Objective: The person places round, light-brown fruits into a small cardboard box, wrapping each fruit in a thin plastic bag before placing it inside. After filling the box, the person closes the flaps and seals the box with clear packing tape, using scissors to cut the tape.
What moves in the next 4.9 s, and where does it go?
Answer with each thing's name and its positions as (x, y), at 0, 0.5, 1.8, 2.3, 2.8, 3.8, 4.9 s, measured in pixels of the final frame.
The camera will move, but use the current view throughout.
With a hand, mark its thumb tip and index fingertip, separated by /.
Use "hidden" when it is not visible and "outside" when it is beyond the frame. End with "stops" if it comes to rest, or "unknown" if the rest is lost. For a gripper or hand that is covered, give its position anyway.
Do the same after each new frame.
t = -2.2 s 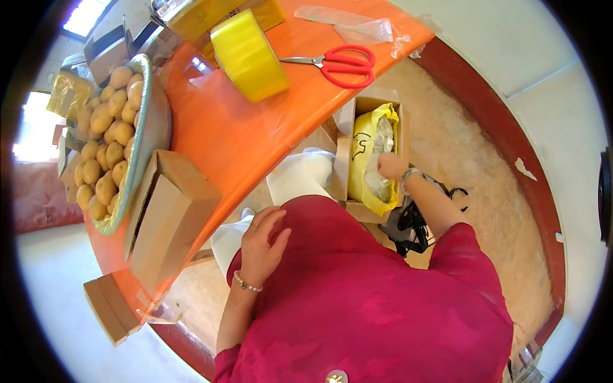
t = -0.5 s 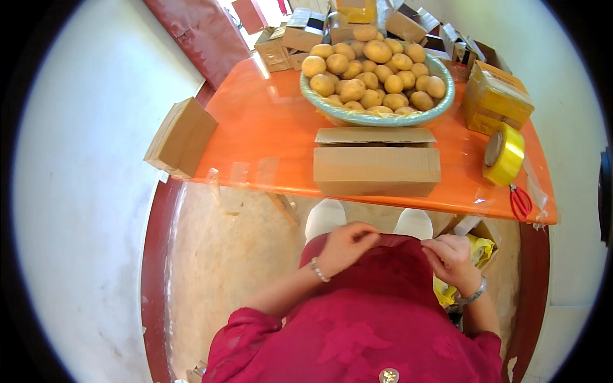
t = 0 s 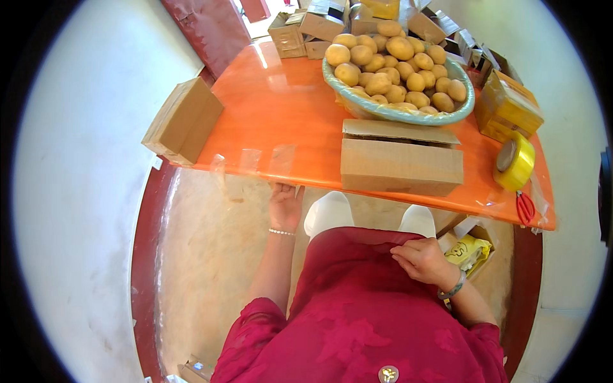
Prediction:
long clear tape strip: (539, 196) (539, 196) (539, 196) (539, 182) (535, 182) (463, 236) (396, 140)
left hand: (289, 191)/(284, 175) (283, 203)/(285, 201) (269, 225)/(271, 225) (291, 222)/(294, 220) (327, 231)/(330, 227) (451, 236)/(454, 217) (320, 123)/(323, 130)
right hand: (397, 258)/(398, 253) (396, 258)/(397, 254) (387, 257)/(393, 256) (537, 196)/(538, 195) (551, 183)/(550, 183) (467, 228)/(466, 212) (459, 137)/(457, 150)

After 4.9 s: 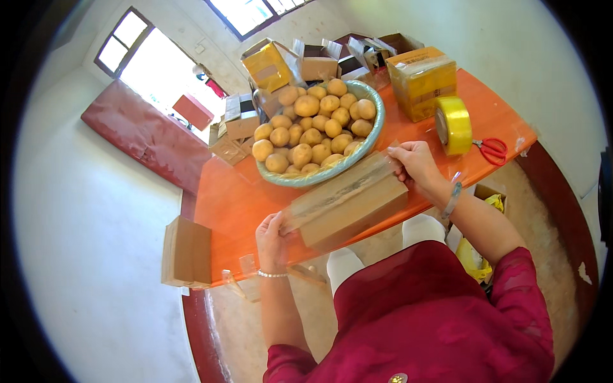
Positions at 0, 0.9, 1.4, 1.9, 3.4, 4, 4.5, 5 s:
long brown cardboard box: (349, 202) (350, 202) (350, 203) (350, 202) (337, 206) stops
long clear tape strip: (339, 191) (346, 196) (346, 197) (349, 199) (334, 201) (333, 202) (332, 201) (334, 197)
left hand: (279, 213)/(284, 217) (291, 216)/(299, 221) (292, 215)/(288, 213) (311, 228)/(299, 217) (294, 227)/(295, 222) (295, 226)/(297, 224) (295, 226)/(298, 225) (300, 224)/(294, 215)
right hand: (389, 148)/(393, 160) (389, 162)/(394, 168) (388, 166)/(393, 163) (411, 191)/(396, 180) (376, 231)/(389, 191) (380, 225)/(383, 181) stops

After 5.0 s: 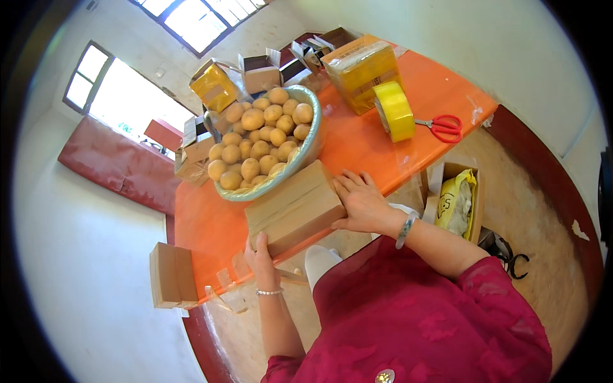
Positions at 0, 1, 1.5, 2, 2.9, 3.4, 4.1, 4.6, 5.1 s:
yellow packing tape roll: (394, 111) (394, 111) (394, 111) (394, 111) (396, 108) (405, 95) (370, 103) (379, 102) (376, 98)
left hand: (261, 234)/(256, 226) (272, 234)/(252, 218) (365, 200)/(341, 183) (410, 211)/(399, 202) (412, 189)/(414, 190) (419, 191)/(423, 190) (400, 213)/(403, 213) (405, 216)/(407, 217) (404, 218)/(407, 217)
right hand: (336, 224)/(337, 181) (354, 206)/(342, 177) (365, 218)/(353, 201) (445, 132)/(442, 128) (394, 97)/(396, 76) (407, 84)/(411, 58) (378, 122)/(376, 93) (378, 109)/(374, 100) (382, 114)/(373, 103)

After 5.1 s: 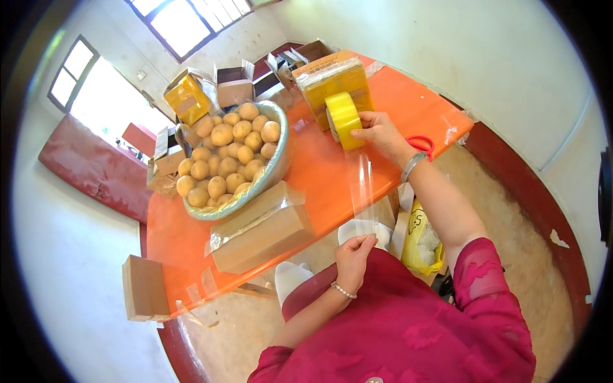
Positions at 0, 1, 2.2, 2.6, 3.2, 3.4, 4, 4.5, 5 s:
yellow packing tape roll: (344, 121) (354, 141) stops
red-handled scissors: (418, 146) (409, 152) (430, 198) (425, 197) (413, 201) (411, 202) (409, 204) (400, 208) (435, 156)
short clear tape strip: hidden hidden (371, 223) (375, 224) (375, 226) (375, 226) (376, 230) (376, 232) (378, 241)
left hand: (371, 239)/(374, 238) (374, 237)/(380, 236) (372, 240)/(377, 239) (381, 244)/(386, 244) unknown
right hand: (351, 134)/(343, 122) (419, 157)/(416, 153) (430, 214)/(420, 207) (425, 210)/(415, 205) (411, 214)/(404, 211) (410, 216)/(402, 213) (408, 218)/(402, 214) (398, 222)/(391, 215) (428, 158)/(419, 149)

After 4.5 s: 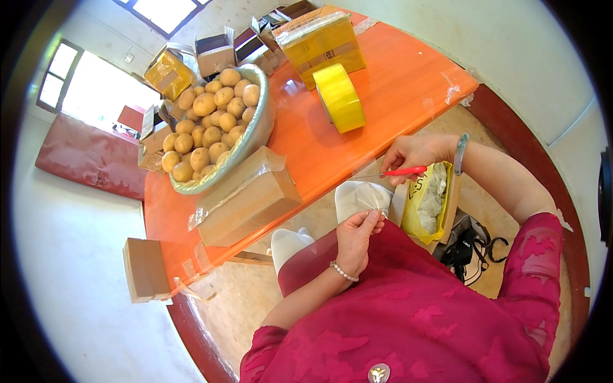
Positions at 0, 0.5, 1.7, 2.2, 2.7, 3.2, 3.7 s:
red-handled scissors: (393, 172) (434, 114) (414, 91) stops
short clear tape strip: (371, 197) (372, 207) (319, 248) (312, 213) (270, 169) (263, 157) (270, 166)
left hand: (376, 212)/(381, 213) (365, 226)/(372, 228) (305, 245)/(305, 248) (305, 235)/(310, 233) (261, 190)/(263, 188) (242, 167)/(240, 172) (224, 158)/(231, 169)
right hand: (393, 187)/(387, 179) (427, 117)/(416, 107) (329, 227)/(324, 223) (318, 192)/(316, 193) (285, 150)/(279, 149) (281, 141)/(277, 141) (305, 144)/(302, 140)

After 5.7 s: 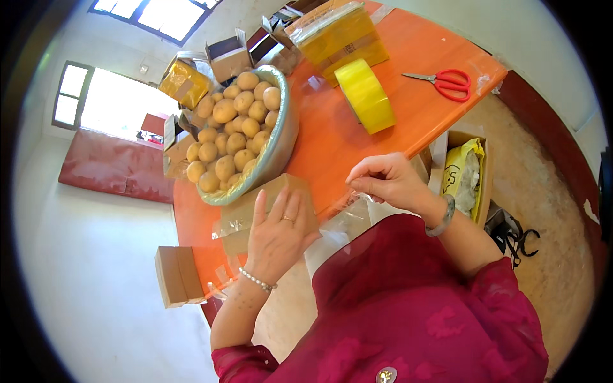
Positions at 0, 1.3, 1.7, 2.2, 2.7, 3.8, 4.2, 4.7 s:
long brown cardboard box: (261, 213) (259, 217) (258, 217) (258, 217) (259, 218) (259, 217) (261, 221) (274, 217)
long clear tape strip: (250, 220) (250, 220) (250, 220) (250, 220) (250, 220) (250, 220) (250, 220) (226, 248)
short clear tape strip: (343, 216) (309, 209) (304, 208) (302, 206) (300, 206) (296, 214) (294, 216) (307, 196)
left hand: (316, 233)/(301, 201) (309, 239)/(301, 219) (310, 241)/(302, 218) (310, 242)/(301, 220) (309, 243)/(301, 221) (296, 249)/(286, 229) (258, 249)/(234, 232) (238, 250)/(227, 240)
right hand: (354, 178)/(352, 180) (301, 195)/(302, 193) (299, 196)/(304, 191) (301, 191)/(305, 174) (317, 195)/(314, 195) (328, 234)/(310, 220) (322, 250)/(305, 240) (317, 227)/(294, 171)

